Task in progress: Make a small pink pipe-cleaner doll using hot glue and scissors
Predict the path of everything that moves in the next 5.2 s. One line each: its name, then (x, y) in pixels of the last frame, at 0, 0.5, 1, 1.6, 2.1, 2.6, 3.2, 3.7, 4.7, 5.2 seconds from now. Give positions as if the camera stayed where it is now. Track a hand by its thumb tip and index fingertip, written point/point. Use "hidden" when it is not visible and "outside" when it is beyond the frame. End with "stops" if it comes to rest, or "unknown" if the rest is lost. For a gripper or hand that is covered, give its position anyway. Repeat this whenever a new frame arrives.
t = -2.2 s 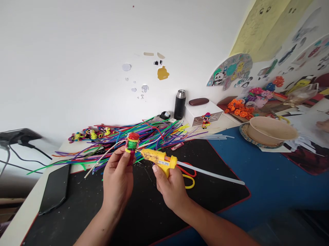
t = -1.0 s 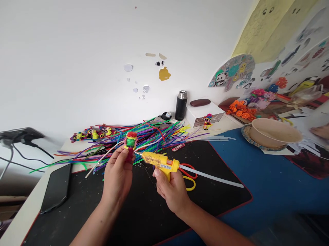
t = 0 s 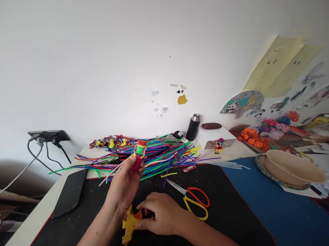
pink pipe-cleaner doll with green head: (138, 156) (153, 163) (159, 167) (161, 168) (163, 168) (163, 169) (164, 170) stops
yellow hot glue gun: (130, 223) (143, 223) stops
left hand: (137, 154)/(138, 158) (151, 162)/(151, 163) (158, 166)/(158, 168) (161, 169)/(159, 168) (161, 169)/(159, 167) (162, 170)/(160, 168) (162, 170)/(160, 169) (164, 173)/(161, 169) (164, 178)/(167, 173) (165, 180)/(166, 174)
right hand: (134, 226)/(135, 209) (161, 168)/(157, 169) (162, 169)/(160, 167) (164, 169)/(161, 169) (164, 169)/(162, 169) (165, 169)/(163, 170) (166, 169)/(163, 172) (169, 167)/(169, 173) (167, 171)/(169, 175) (168, 171)/(169, 174)

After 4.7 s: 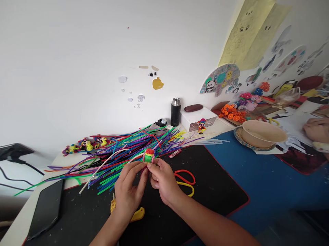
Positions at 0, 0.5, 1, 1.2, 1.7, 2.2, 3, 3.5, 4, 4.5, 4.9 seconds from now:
left hand: (146, 170)/(148, 165) (148, 172)/(148, 166) (148, 170)/(147, 166) (148, 170)/(148, 166) (148, 170)/(150, 166) (150, 171)/(151, 166) (149, 165)/(151, 164) stops
right hand: (147, 163)/(151, 166) (147, 163)/(151, 166) (148, 163)/(151, 165) (148, 163)/(151, 165) (149, 162)/(152, 167) (150, 163)/(153, 167) (153, 161)/(156, 167) (149, 164)/(152, 169) stops

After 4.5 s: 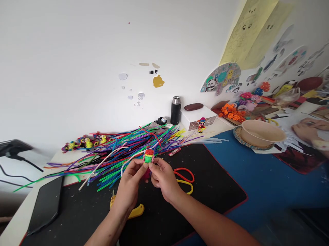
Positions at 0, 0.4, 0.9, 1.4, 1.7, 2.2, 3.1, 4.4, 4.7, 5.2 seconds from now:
pink pipe-cleaner doll with green head: (148, 164) (147, 164) (147, 164) (143, 161) (142, 161) (144, 161) (145, 161) stops
right hand: (149, 162)/(150, 165) (149, 162)/(148, 164) (149, 161)/(148, 163) (153, 163)/(151, 166) (152, 168)/(147, 165) (151, 168)/(146, 161) (149, 172)/(146, 164) (147, 179)/(145, 166) (147, 181)/(145, 166) (148, 182)/(146, 166)

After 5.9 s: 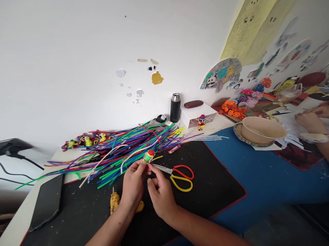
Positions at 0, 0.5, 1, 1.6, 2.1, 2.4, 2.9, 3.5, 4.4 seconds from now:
pink pipe-cleaner doll with green head: (147, 161) (148, 160) (141, 158) (151, 162) (154, 161) (155, 161) (156, 161) (154, 160) (152, 158)
left hand: (147, 159)/(147, 162) (148, 159)/(148, 163) (142, 159)/(139, 156) (149, 167)/(149, 165) (154, 166)/(153, 162) (154, 164)/(151, 162) (155, 164)/(152, 163) (156, 165)/(151, 162) (151, 162)/(149, 161)
right hand: (148, 180)/(146, 165) (147, 178)/(147, 163) (149, 173)/(144, 171) (150, 167)/(150, 170) (155, 162)/(154, 168) (156, 162)/(155, 169) (157, 162)/(156, 169) (155, 163)/(153, 166) (154, 160)/(155, 169)

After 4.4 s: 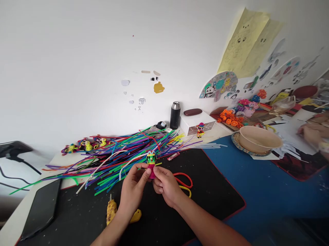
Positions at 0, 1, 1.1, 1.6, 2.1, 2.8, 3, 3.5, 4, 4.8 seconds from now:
pink pipe-cleaner doll with green head: (151, 165) (151, 168) (151, 168) (149, 170) (149, 172) (147, 173) (147, 174) (147, 174) (148, 172) (148, 167)
left hand: (151, 169)/(148, 167) (148, 167)/(147, 168) (149, 167)/(147, 168) (148, 167)/(146, 171) (146, 168)/(145, 173) (147, 170)/(144, 174) (146, 170)/(143, 175) (147, 173)/(143, 176) (144, 166)/(144, 170) (145, 165)/(147, 173)
right hand: (153, 166)/(154, 176) (153, 169)/(155, 180) (153, 169)/(155, 181) (150, 173)/(149, 180) (149, 174)/(147, 180) (149, 176)/(146, 182) (148, 176)/(146, 182) (148, 177)/(146, 183) (151, 173)/(150, 182) (150, 168)/(151, 179)

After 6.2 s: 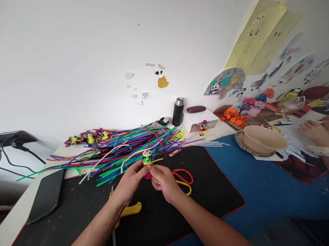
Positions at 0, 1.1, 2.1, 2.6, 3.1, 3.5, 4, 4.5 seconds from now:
left hand: (153, 165)/(153, 166) (152, 165)/(152, 166) (152, 163)/(153, 167) (153, 166)/(154, 165) (151, 164)/(151, 168) (154, 165)/(151, 173) stops
right hand: (149, 166)/(148, 175) (149, 167)/(148, 174) (149, 168)/(145, 173) (152, 166)/(153, 174) (157, 159)/(155, 168) (157, 158)/(158, 170) stops

